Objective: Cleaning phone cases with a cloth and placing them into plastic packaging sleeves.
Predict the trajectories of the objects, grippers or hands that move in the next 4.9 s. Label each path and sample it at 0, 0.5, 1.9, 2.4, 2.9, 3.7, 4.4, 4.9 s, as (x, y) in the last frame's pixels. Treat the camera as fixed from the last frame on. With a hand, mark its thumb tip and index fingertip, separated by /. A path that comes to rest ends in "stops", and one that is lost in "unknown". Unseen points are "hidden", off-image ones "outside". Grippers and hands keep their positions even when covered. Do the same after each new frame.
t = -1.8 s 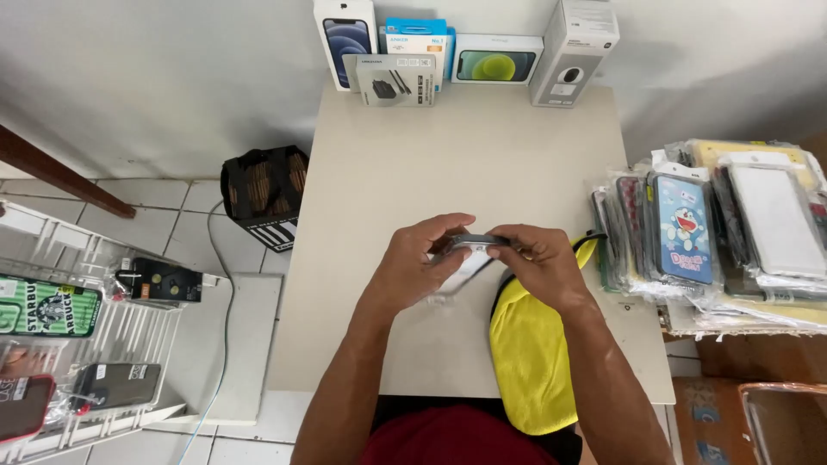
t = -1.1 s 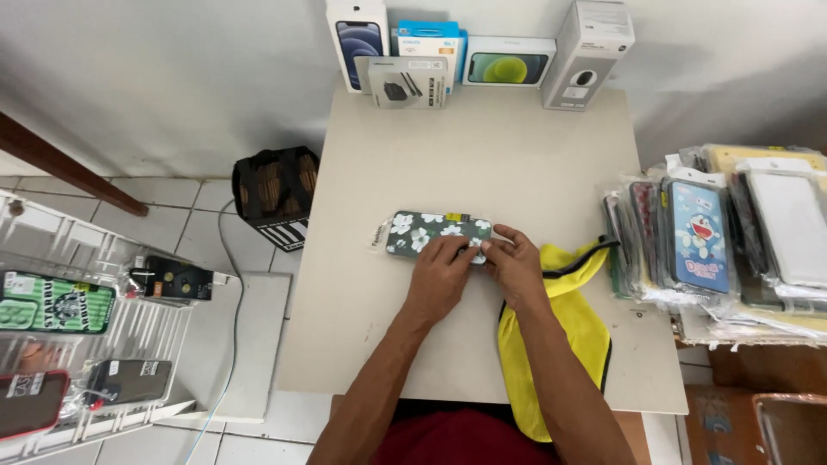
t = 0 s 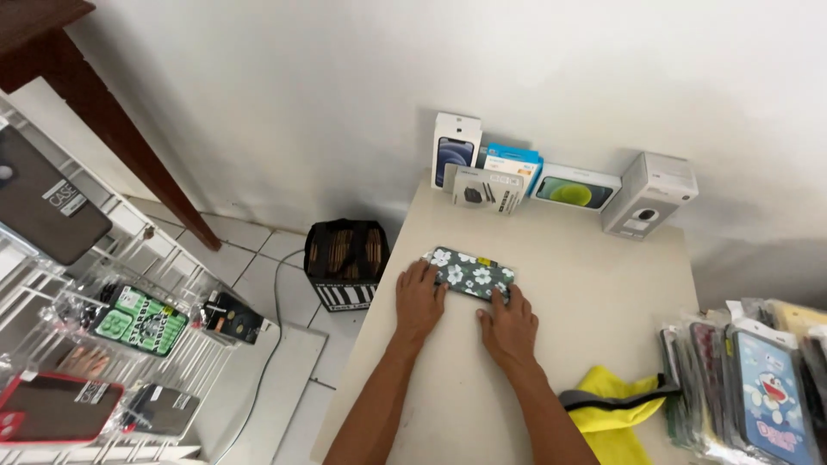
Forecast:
dark green floral phone case in plastic sleeve: (470, 274) (459, 238) (454, 220) stops
left hand: (446, 285)/(437, 268) (439, 251)/(430, 239) (567, 392)/(630, 412) unknown
right hand: (479, 313)/(495, 292) (467, 277)/(483, 259) (520, 379)/(517, 351) outside outside outside outside (745, 409)/(785, 418)

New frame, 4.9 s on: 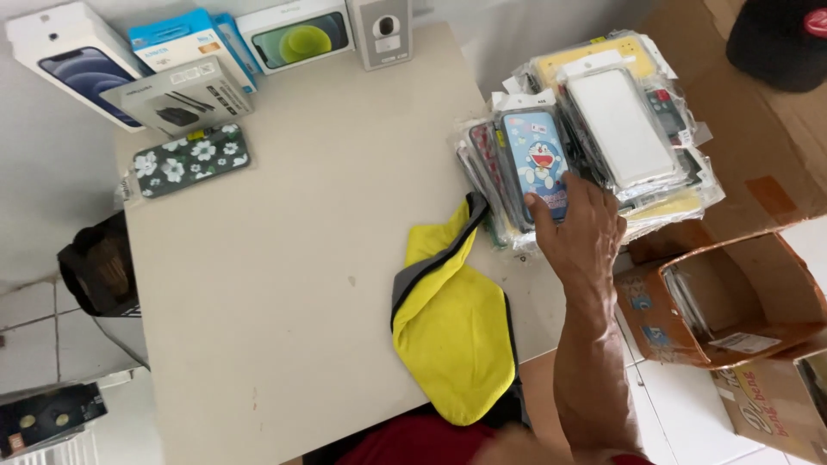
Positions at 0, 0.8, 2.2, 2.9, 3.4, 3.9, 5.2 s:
blue Doraemon phone case: (539, 164) (431, 212) (330, 255) (317, 253) (331, 261) (384, 312) (370, 280)
clear plastic sleeve with white header: (536, 156) (427, 199) (328, 250) (309, 249) (310, 251) (298, 247) (226, 269)
right hand: (527, 197)/(563, 181) (455, 236)/(458, 212) (375, 309)/(383, 265) (374, 288)/(374, 286) (367, 283)/(372, 276) (418, 337)/(420, 329) (391, 332)/(397, 307)

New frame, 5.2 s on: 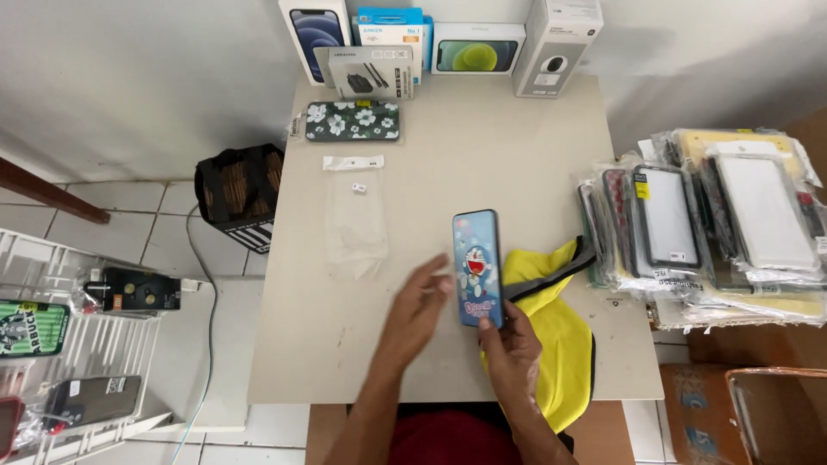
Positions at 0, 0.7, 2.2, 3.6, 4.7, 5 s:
blue Doraemon phone case: (478, 269) (467, 259) (477, 264) (461, 262) (459, 263) (449, 280)
white foam insert sheet: hidden (467, 257) (477, 264) (480, 307) (519, 280) (519, 280)
left hand: (446, 283)/(443, 255) (449, 264)/(459, 250) (458, 270)/(466, 256) (435, 259)/(451, 256) (450, 273)/(447, 254) (438, 267)/(450, 256)
right hand: (483, 321)/(492, 301) (481, 280)/(486, 267) (487, 254)/(505, 221) (484, 307)/(501, 315) (529, 273)/(548, 257) (531, 275)/(549, 257)

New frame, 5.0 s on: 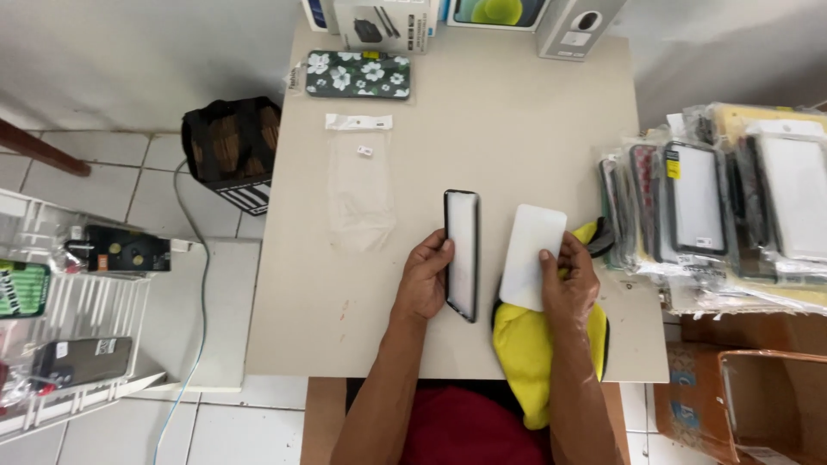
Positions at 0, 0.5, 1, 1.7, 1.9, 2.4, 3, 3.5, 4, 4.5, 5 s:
blue Doraemon phone case: (461, 254) (435, 264) (479, 242) (480, 224) (475, 221) (473, 218) (482, 227) (494, 239) (490, 233) (492, 236) (475, 257)
left hand: (450, 241)/(462, 229) (432, 249)/(477, 247) (469, 261)/(461, 225) (463, 273)/(455, 217) (466, 268)/(453, 214) (470, 262)/(453, 217) (476, 255)/(463, 229) (482, 256)/(472, 241) (477, 247)/(474, 238) (480, 251)/(476, 241) (481, 253)/(476, 244)
right hand: (546, 252)/(567, 234) (547, 254)/(565, 238) (545, 252)/(565, 235) (545, 253)/(565, 236) (547, 254)/(571, 236) (550, 251)/(559, 238) (548, 251)/(553, 240) (537, 252)/(558, 236) (530, 240)/(544, 225) (524, 199)/(535, 191) (513, 212)/(511, 212)

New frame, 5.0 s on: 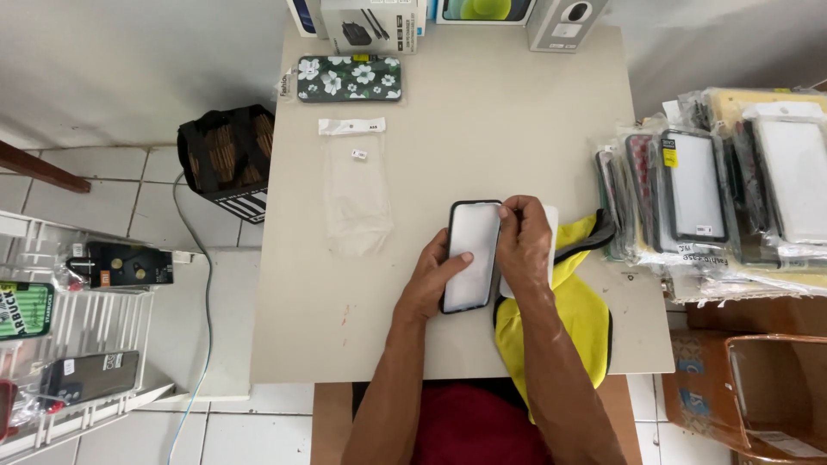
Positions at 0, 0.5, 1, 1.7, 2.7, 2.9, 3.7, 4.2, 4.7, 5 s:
blue Doraemon phone case: (472, 256) (463, 266) (467, 275) (469, 278) (484, 249) (476, 242) (463, 232) stops
white foam insert sheet: (547, 239) (547, 239) (547, 239) (547, 239) (547, 239) (525, 235) (533, 242) (482, 235) (522, 216) (465, 225)
left hand: (477, 252)/(472, 243) (472, 264)/(481, 245) (484, 290)/(497, 256) (481, 301)/(498, 261) (474, 259)/(479, 238) (465, 246)/(469, 230) (454, 232)/(457, 216) (443, 227)/(460, 215) (460, 239)/(454, 217) (433, 225)/(456, 213)
right hand: (508, 209)/(505, 209) (505, 221)/(503, 226) (519, 245)/(518, 250) (516, 252)/(515, 257) (534, 219)/(526, 217) (529, 227)/(545, 214) (540, 236)/(577, 212) (524, 219)/(538, 209) (565, 207)/(594, 196) (502, 217)/(525, 211)

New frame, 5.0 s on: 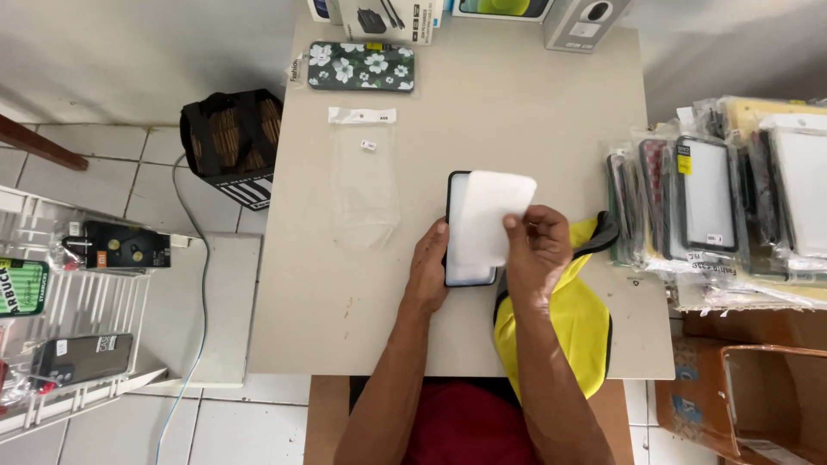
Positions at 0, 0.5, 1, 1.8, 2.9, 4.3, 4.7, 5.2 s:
blue Doraemon phone case: (468, 230) (477, 229) (482, 236) (481, 259) (478, 259) (493, 246) (496, 233) (484, 205)
white foam insert sheet: (492, 220) (481, 235) (492, 238) (495, 264) hidden hidden hidden hidden
left hand: (442, 219)/(465, 209) (443, 219)/(469, 208) (456, 225)/(479, 219) (463, 229)/(476, 228) (466, 237)/(483, 238) outside (464, 259)/(472, 254) (453, 250)/(443, 224)
right hand: (512, 215)/(535, 209) (492, 233)/(513, 226) (499, 233)/(505, 228) (508, 231)/(500, 237) (493, 259)/(489, 229) (505, 253)/(539, 216) (501, 246)/(518, 227) (488, 216)/(499, 202)

